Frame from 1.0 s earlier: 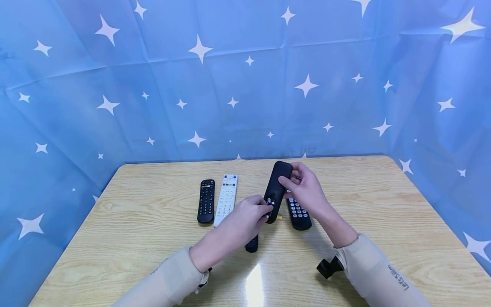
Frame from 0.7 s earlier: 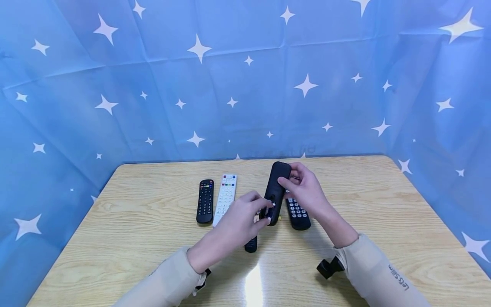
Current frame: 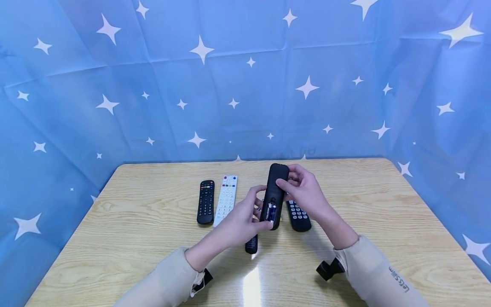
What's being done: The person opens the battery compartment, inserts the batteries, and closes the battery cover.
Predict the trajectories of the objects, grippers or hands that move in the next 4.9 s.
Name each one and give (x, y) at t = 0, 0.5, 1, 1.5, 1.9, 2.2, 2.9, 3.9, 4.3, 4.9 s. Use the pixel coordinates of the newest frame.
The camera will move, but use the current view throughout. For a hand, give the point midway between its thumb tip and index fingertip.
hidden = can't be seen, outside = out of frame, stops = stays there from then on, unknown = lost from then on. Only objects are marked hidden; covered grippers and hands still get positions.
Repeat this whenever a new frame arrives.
rounded black battery cover: (252, 245) (252, 245) (252, 245) (252, 245) (250, 242) (250, 241) (246, 242) (250, 235) (260, 227) (269, 221)
left hand: (277, 206) (277, 207) (278, 219) (267, 226) (264, 234) (262, 235) (257, 237) (264, 230) (271, 224) (278, 218)

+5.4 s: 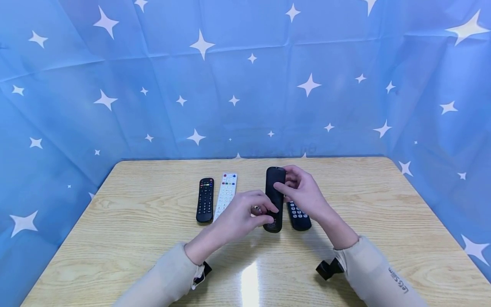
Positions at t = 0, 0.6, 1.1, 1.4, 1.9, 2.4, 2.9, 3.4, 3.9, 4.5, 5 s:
rounded black remote control: (275, 199) (275, 199) (275, 199) (275, 198) (275, 198) (274, 198) (273, 199) (272, 199) (273, 197) (272, 191) (270, 187)
rounded black battery cover: (272, 219) (272, 219) (272, 218) (272, 217) (271, 217) (272, 219) (270, 220) (269, 221) (270, 218) (265, 211) (262, 206)
left hand: (281, 217) (281, 217) (282, 215) (282, 214) (282, 212) (276, 201) (277, 203) (276, 204) (276, 203) (276, 203) (272, 199)

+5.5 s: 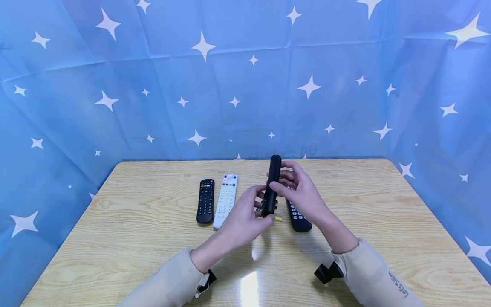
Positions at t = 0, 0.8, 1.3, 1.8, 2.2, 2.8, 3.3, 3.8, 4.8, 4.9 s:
rounded black remote control: (272, 186) (294, 188) (312, 192) (324, 200) (329, 205) stops
long black remote with white buttons: (298, 216) (298, 216) (298, 216) (298, 216) (298, 216) (298, 216) (298, 216) (290, 203) (289, 200) (287, 199)
left hand: (276, 201) (275, 229) (273, 233) (271, 235) (270, 235) (269, 236) (271, 236) (273, 237) (275, 235) (275, 233)
right hand: (280, 174) (300, 173) (314, 176) (323, 186) (330, 192) (328, 196) (312, 190) (295, 185) (292, 182) (290, 182)

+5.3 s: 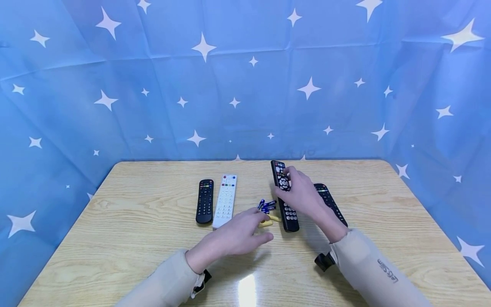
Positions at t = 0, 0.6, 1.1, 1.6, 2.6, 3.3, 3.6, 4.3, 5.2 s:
long black remote with white buttons: (285, 196) (277, 191) (274, 187) (273, 185) (271, 185) (272, 187) (272, 190) (272, 194) (270, 199)
rectangular black battery cover: hidden hidden hidden hidden (263, 207) (264, 210) (264, 211) (265, 217) (267, 225)
left hand: (277, 227) (282, 213) (280, 208) (278, 205) (272, 207) (271, 209) (271, 211) (276, 210) (274, 216)
right hand: (285, 180) (281, 174) (281, 170) (282, 168) (283, 168) (286, 168) (287, 166) (286, 166) (283, 169)

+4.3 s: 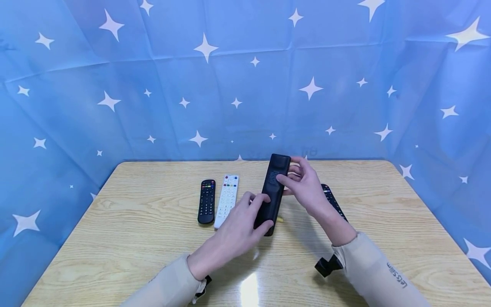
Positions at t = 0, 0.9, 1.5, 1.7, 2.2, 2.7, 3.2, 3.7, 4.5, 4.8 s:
long black remote with white buttons: (273, 194) (272, 199) (276, 198) (280, 196) (284, 193) (286, 193) (288, 192) (291, 192) stops
rectangular black battery cover: (267, 217) (269, 225) (270, 223) (265, 236) (257, 250) (252, 253) stops
left hand: (278, 210) (276, 216) (278, 217) (277, 230) (267, 243) (260, 242) (264, 240) (276, 217) stops
right hand: (288, 166) (284, 169) (289, 169) (292, 167) (296, 165) (299, 165) (302, 163) (305, 164) stops

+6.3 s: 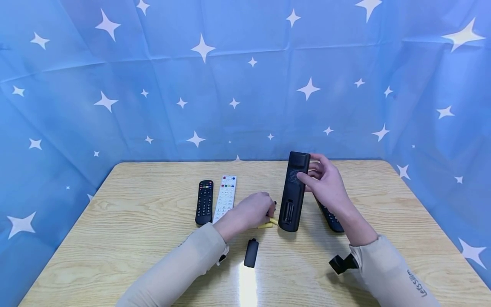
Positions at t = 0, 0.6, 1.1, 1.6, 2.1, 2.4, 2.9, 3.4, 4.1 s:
long black remote with white buttons: (294, 191) (295, 192) (294, 192) (292, 194) (288, 194) (288, 193) (288, 191) (284, 193) (283, 195)
yellow battery: (274, 221) (272, 217) (268, 210) (272, 215) (277, 216) stops
left hand: (275, 219) (271, 217) (268, 209) (273, 215) (278, 218) (280, 223) (281, 227) (283, 224) (283, 219)

